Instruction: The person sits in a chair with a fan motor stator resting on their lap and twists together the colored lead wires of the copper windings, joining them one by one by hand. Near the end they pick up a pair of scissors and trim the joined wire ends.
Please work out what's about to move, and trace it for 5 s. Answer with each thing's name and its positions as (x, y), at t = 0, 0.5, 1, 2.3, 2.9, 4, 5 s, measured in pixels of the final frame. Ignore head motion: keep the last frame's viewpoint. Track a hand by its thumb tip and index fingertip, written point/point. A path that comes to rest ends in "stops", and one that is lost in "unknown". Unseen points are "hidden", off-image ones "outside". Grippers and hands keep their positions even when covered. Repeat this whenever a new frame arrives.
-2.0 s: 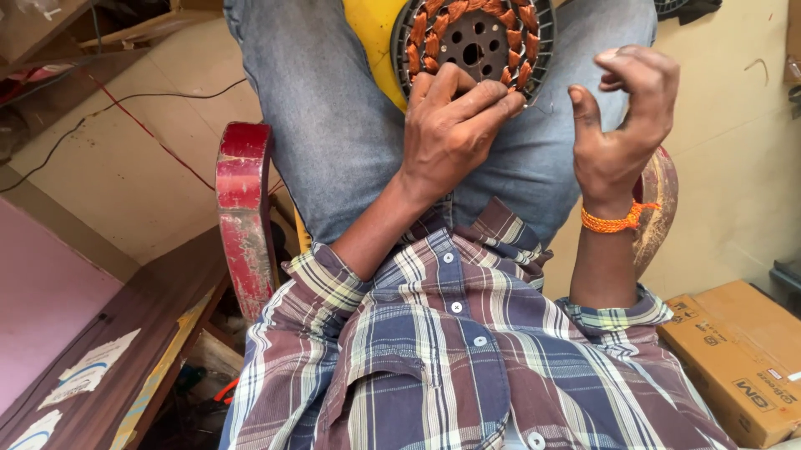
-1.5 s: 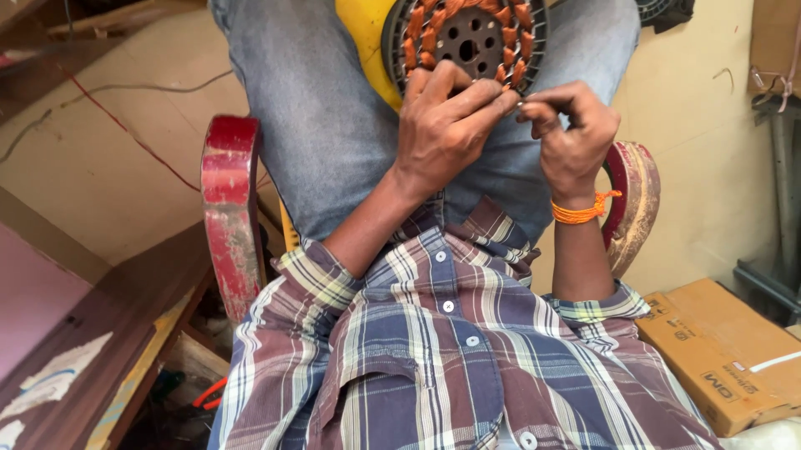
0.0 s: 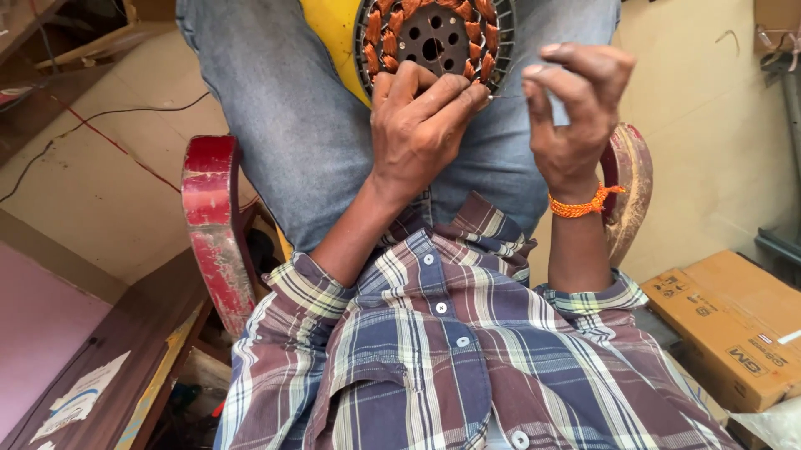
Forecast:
left hand: (487, 98)/(487, 82) (470, 117)/(476, 99) (517, 116)/(517, 99) (542, 133)/(544, 117) (540, 167)/(554, 147) (560, 143)/(570, 125) (539, 149)/(553, 127)
right hand: (522, 75)/(535, 66) (503, 102)/(495, 120) (539, 101)/(556, 84) (544, 120)/(561, 117) (588, 135)/(556, 167) (617, 109)/(576, 117) (571, 124)/(569, 133)

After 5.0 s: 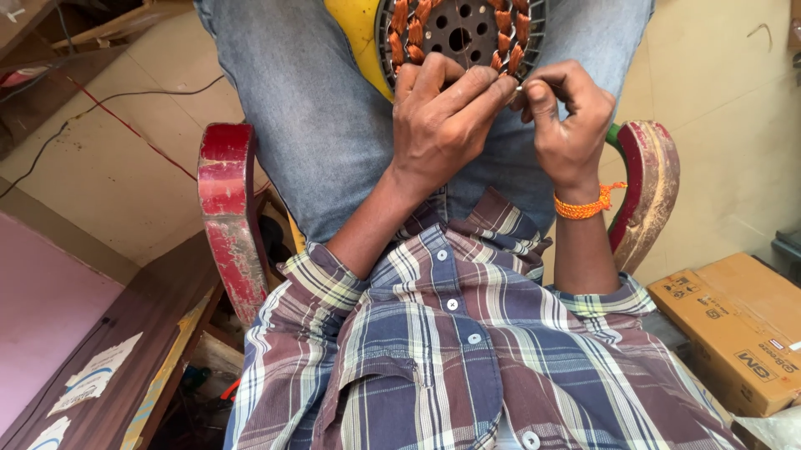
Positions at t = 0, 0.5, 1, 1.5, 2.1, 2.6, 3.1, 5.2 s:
left hand: (500, 98)/(509, 78) outside outside outside outside outside unknown
right hand: (532, 80)/(533, 90) (517, 13)/(505, 19) outside outside outside outside outside outside

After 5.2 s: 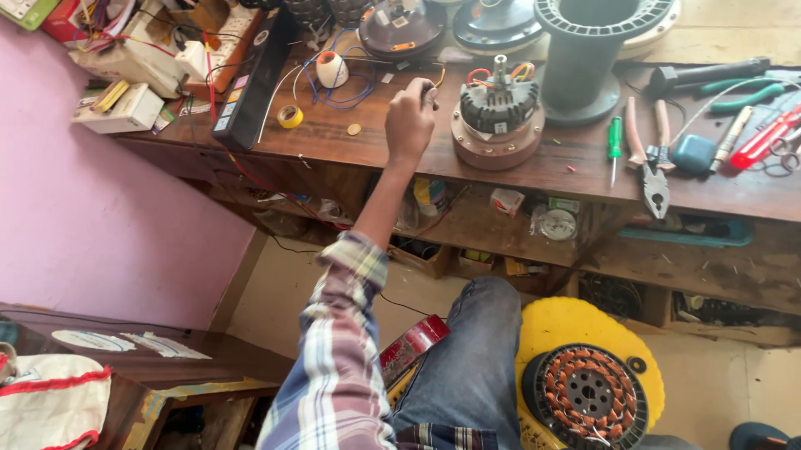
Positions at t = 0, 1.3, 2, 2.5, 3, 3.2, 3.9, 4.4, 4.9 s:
bundle of red, yellow and black lead wires: (433, 87) outside outside outside outside outside outside outside outside
left hand: (444, 70)/(442, 71) outside outside outside outside outside outside outside outside
right hand: (673, 410)/(662, 414) outside outside outside outside outside outside stops

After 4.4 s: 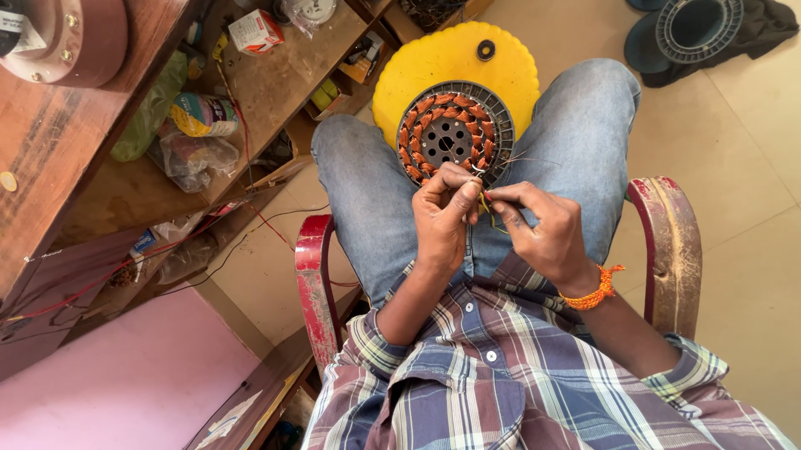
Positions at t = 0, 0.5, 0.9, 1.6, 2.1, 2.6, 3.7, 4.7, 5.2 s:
bundle of red, yellow and black lead wires: (486, 202) (488, 207) (497, 205) (509, 191) (485, 222) (516, 207) (467, 211) (530, 183) (614, 136)
left hand: (472, 185)/(474, 185) (480, 187)/(483, 185) (484, 199)/(487, 191) (499, 210)/(497, 174) (480, 229)/(477, 211) (471, 212)/(468, 200) (455, 206)/(453, 201) (484, 199)/(482, 215) (462, 204)/(472, 199)
right hand: (496, 200)/(496, 191) (500, 200)/(499, 192) (493, 211)/(499, 195) (523, 200)/(521, 197) (498, 228)/(494, 225) (485, 217)/(490, 206) (470, 219)/(470, 216) (564, 165)/(556, 167) (689, 124)/(675, 125)

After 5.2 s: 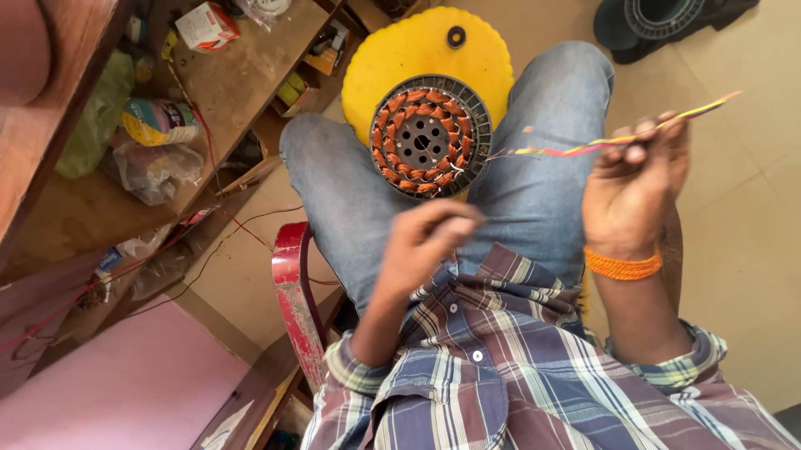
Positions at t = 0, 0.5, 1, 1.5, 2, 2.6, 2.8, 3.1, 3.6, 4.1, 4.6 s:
bundle of red, yellow and black lead wires: (607, 143) (566, 174) (566, 174) (563, 192) (539, 197) (495, 234) (490, 221) (489, 211) (488, 215) (479, 189) (485, 178)
left hand: (461, 222)/(470, 215) (509, 185)/(523, 157) (558, 203)/(561, 166) (527, 188)/(539, 184) (500, 200)/(499, 194) (408, 204)/(417, 201) (474, 216)/(481, 199) (494, 218)/(503, 202) (475, 222)/(490, 200) (479, 194)/(489, 184) (482, 188)/(496, 173)
right hand: (681, 129)/(667, 130) (619, 163)/(609, 164) (621, 157)/(602, 159) (607, 178)/(595, 178) (585, 178)/(569, 178) (512, 211)/(509, 207) (493, 224)/(496, 219) (490, 221)/(491, 211) (491, 230)/(491, 221) (484, 197)/(483, 190) (492, 186)/(490, 180)

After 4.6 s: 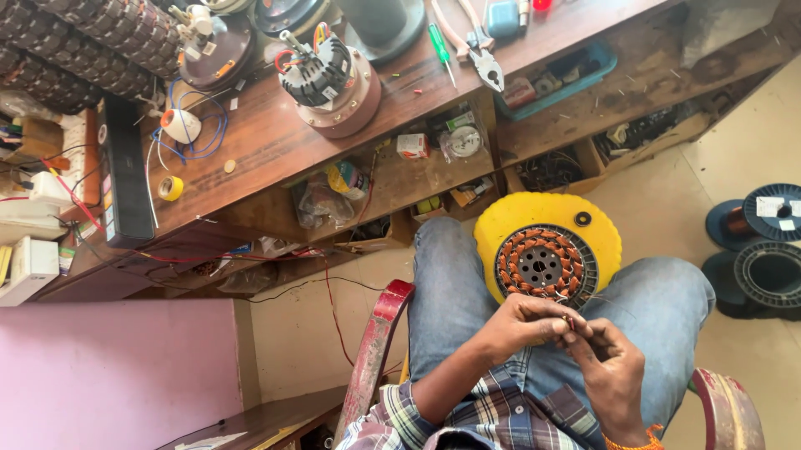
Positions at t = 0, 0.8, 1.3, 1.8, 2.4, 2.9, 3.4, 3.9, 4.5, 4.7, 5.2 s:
bundle of red, yellow and black lead wires: (568, 323) (569, 306) (532, 347) (569, 357) (566, 356) (553, 365) (507, 325) (498, 321) (480, 308) (476, 307) (465, 303)
left hand: (566, 324)/(583, 319) (577, 310)/(588, 304) (537, 349)/(537, 308) (562, 366)/(557, 290) (561, 354)/(552, 312) (549, 370)/(554, 357) (506, 326)/(509, 316) (537, 326)/(546, 318) (525, 316)/(524, 307) (522, 317)/(521, 308) (506, 313)/(512, 305)
right hand: (570, 336)/(570, 331) (571, 326)/(573, 321) (602, 354)/(592, 357) (576, 363)/(577, 354) (580, 369)/(582, 364) (560, 370)/(574, 368) (548, 339)/(544, 324) (567, 341)/(570, 335) (550, 321)/(555, 317) (547, 323)/(554, 321) (531, 300)/(540, 300)

